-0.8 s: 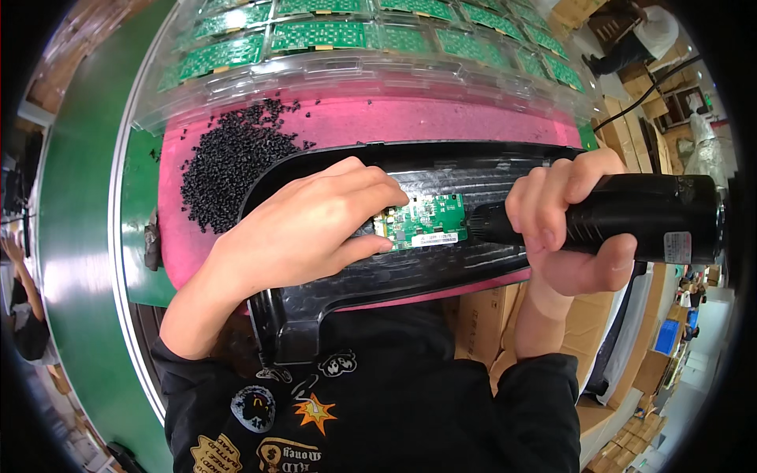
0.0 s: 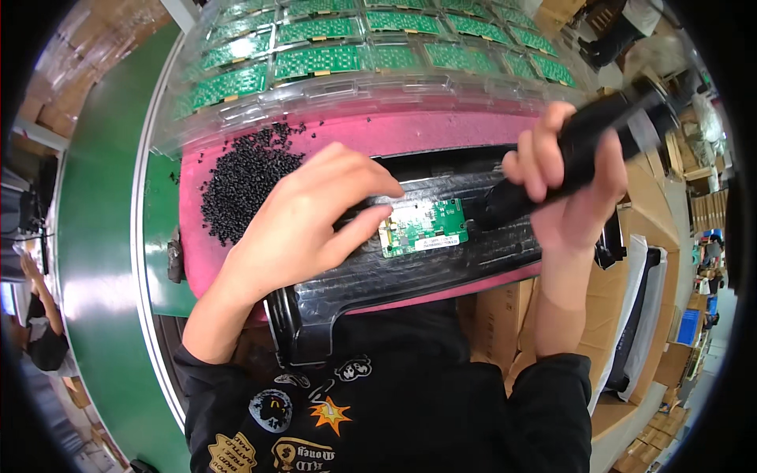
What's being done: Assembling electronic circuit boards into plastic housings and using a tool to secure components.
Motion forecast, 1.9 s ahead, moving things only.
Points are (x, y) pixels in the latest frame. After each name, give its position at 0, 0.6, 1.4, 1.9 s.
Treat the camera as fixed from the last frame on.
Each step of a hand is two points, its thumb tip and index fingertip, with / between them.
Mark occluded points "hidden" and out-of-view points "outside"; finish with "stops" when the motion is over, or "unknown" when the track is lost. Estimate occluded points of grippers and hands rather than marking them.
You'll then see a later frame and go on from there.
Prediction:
black plastic housing with circuit board: (432, 234) (441, 219) (46, 150) (68, 275)
black electric screwdriver: (580, 151) (546, 121) stops
left hand: (377, 218)/(386, 194) (323, 179)/(326, 159) (98, 314)/(83, 301) (84, 313)/(80, 291)

